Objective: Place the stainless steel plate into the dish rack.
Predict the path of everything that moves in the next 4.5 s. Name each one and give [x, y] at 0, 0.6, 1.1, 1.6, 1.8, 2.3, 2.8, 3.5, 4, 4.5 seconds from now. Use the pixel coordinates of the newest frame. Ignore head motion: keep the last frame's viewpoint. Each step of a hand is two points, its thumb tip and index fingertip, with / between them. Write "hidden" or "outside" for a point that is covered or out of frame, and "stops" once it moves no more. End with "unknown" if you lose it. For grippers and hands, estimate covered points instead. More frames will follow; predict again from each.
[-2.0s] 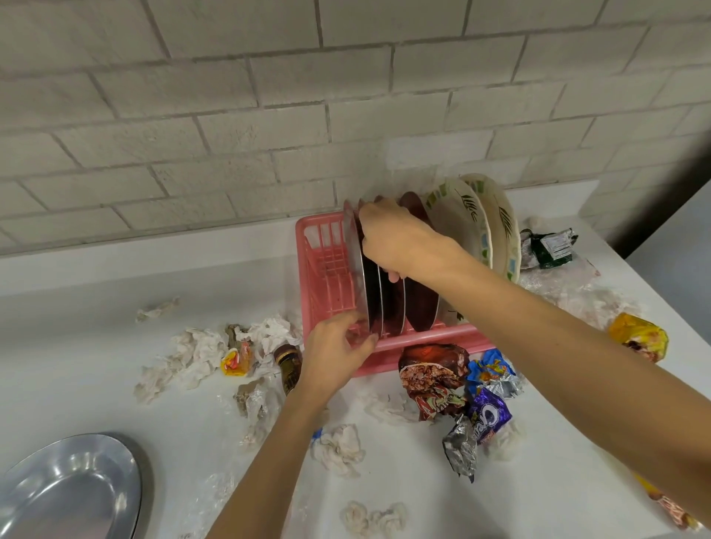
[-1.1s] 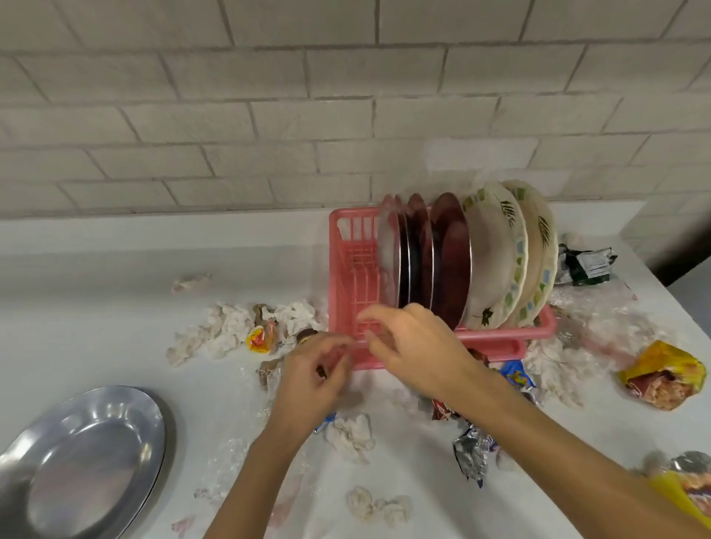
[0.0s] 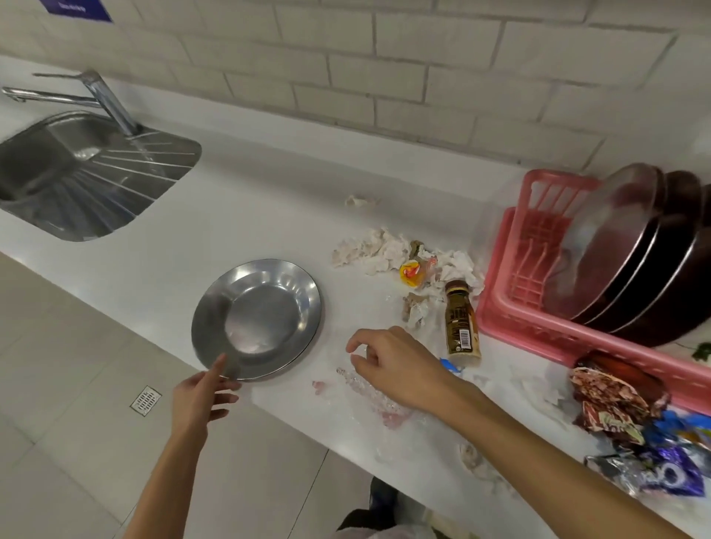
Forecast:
stainless steel plate: [257, 319] [253, 332] [382, 252] [581, 200] [634, 189] [587, 210] [572, 244] [575, 248] [590, 240] [590, 240]
left hand: [225, 358]/[231, 381] [221, 369]/[235, 375] [363, 309]/[382, 319] [517, 279]/[540, 312] [521, 303]/[538, 297] [524, 311]/[538, 301] [525, 311]/[535, 301] [523, 312]/[539, 300] [443, 298]/[464, 296] [321, 370]/[321, 337]
right hand: [353, 352]/[345, 348] [371, 350]/[362, 347] [475, 215]/[446, 249] outside/[684, 186] outside [655, 164]/[677, 97] [611, 208]/[614, 156] [642, 201]/[628, 184] [527, 267]/[526, 276] [427, 344]/[439, 367]

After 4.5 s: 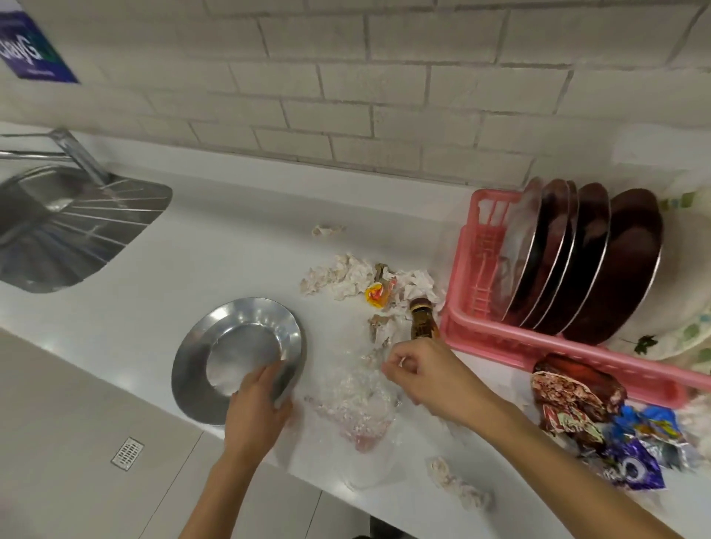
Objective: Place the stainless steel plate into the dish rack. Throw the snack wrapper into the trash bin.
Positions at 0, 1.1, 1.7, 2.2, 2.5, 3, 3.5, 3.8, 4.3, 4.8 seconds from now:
stainless steel plate: [237, 358] [437, 230] [497, 232] [501, 245] [506, 248] [504, 248] [503, 248] stops
left hand: [290, 400]/[288, 367] [420, 242]/[416, 257] [500, 225]/[506, 206] [519, 242]/[511, 217] [522, 242]/[516, 220] [519, 259]/[524, 245] [506, 283]/[511, 264] [476, 310]/[491, 298] [461, 322]/[468, 308] [468, 321]/[478, 311]
right hand: [381, 363]/[394, 384] [524, 352]/[519, 316] [525, 361]/[528, 318] [524, 364]/[528, 319] [531, 368]/[526, 321] [533, 368]/[528, 320] [531, 370]/[529, 321] [544, 380]/[531, 334] outside [666, 462]/[658, 447]

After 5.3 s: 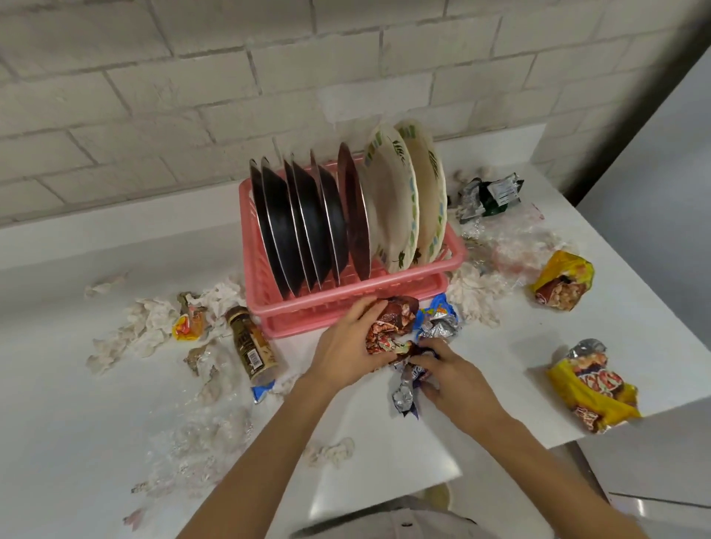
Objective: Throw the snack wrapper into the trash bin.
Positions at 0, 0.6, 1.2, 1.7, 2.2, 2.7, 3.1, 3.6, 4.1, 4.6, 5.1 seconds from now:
brown snack wrapper: [391, 326] [411, 335] [589, 456] outside outside outside outside outside outside [422, 523] [419, 522]
purple and silver snack wrapper: [409, 383] [501, 361] [636, 467] outside outside outside outside outside outside [452, 523] [434, 516]
left hand: [396, 353]/[386, 299] [380, 352]/[362, 300] [443, 416]/[419, 370] [445, 497]/[421, 450] outside outside outside outside outside/[418, 516] [409, 516]/[396, 482] [406, 517]/[399, 472]
right hand: [423, 383]/[408, 356] [457, 362]/[451, 357] [480, 404]/[491, 374] [486, 481]/[484, 469] outside outside outside outside [480, 536]/[479, 530] [442, 494]/[445, 499] [429, 490]/[428, 485]

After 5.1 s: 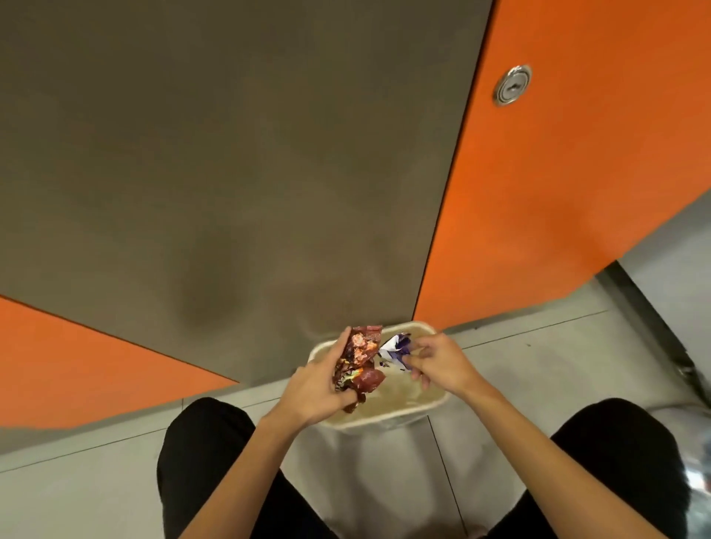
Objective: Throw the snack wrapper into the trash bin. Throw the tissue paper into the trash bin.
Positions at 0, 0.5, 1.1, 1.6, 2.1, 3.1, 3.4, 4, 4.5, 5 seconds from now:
brown snack wrapper: [359, 365] [363, 400] stops
purple and silver snack wrapper: [397, 350] [405, 406] stops
left hand: [358, 397]/[350, 324] [342, 375]/[358, 357] [339, 165]/[375, 157] unknown
right hand: [407, 360]/[406, 355] [400, 357]/[395, 366] [430, 125]/[421, 175] unknown

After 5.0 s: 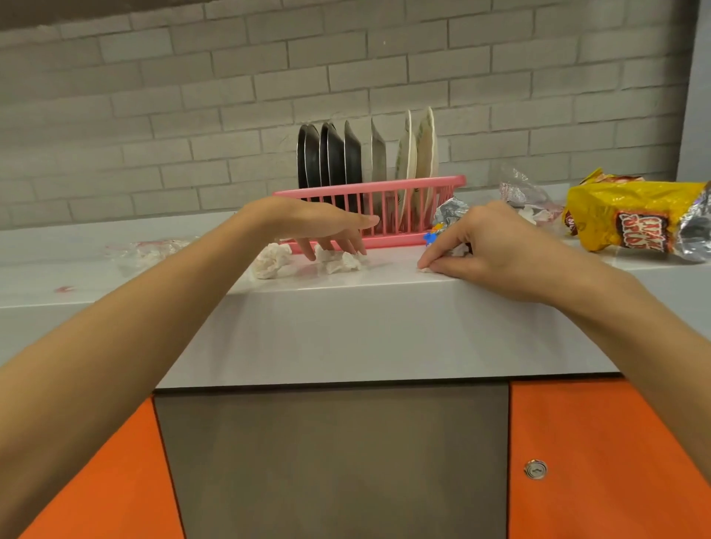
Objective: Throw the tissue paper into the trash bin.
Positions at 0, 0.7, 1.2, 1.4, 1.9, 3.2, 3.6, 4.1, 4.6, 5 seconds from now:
crumpled white tissue: [431, 268] [451, 255] [484, 295] [490, 391] outside outside stops
twisted white tissue: hidden hidden [398, 263] [426, 397] outside hidden hidden hidden hidden hidden
flat crumpled white tissue: [340, 260] [379, 261] [408, 300] [420, 453] hidden outside hidden hidden hidden hidden
left hand: [377, 219]/[370, 255] [384, 236]/[396, 251] [435, 202]/[407, 265] [477, 335]/[438, 403] outside outside [430, 533]/[445, 533] [373, 336]/[389, 326] [301, 244]/[309, 244] [285, 256]/[291, 252]
right hand: [430, 264]/[418, 264] [440, 242]/[423, 245] [456, 283]/[448, 304] [458, 371]/[471, 392] outside outside [474, 518]/[470, 529] [444, 340]/[438, 348] [372, 261]/[377, 278] [359, 253]/[356, 253]

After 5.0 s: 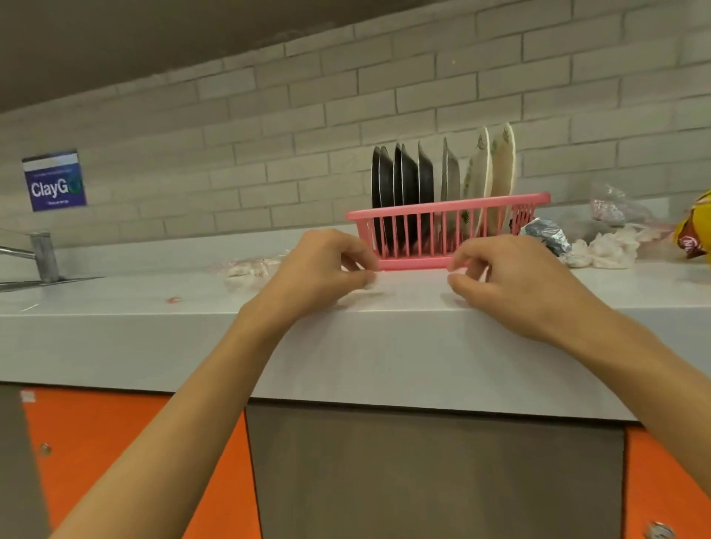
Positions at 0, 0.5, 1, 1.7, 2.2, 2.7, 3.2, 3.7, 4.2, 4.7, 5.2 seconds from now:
crumpled white tissue wad: [359, 281] [359, 281] [357, 277] [386, 249] [373, 278] [417, 280] [469, 439] outside outside outside outside
small white tissue scrap: hidden [446, 272] [452, 283] [452, 286] [451, 286] [475, 302] [539, 452] outside outside outside outside
left hand: [371, 275]/[377, 272] [378, 237]/[393, 234] [359, 275]/[365, 265] [391, 225]/[391, 227] [374, 280]/[370, 282] [430, 281]/[434, 274] [510, 450]/[493, 422] outside outside outside outside
right hand: [450, 275]/[445, 275] [443, 281]/[433, 277] [446, 269]/[463, 294] [440, 290]/[447, 289] [441, 292]/[451, 293] [454, 300]/[458, 301] [531, 445]/[523, 441] outside outside outside outside

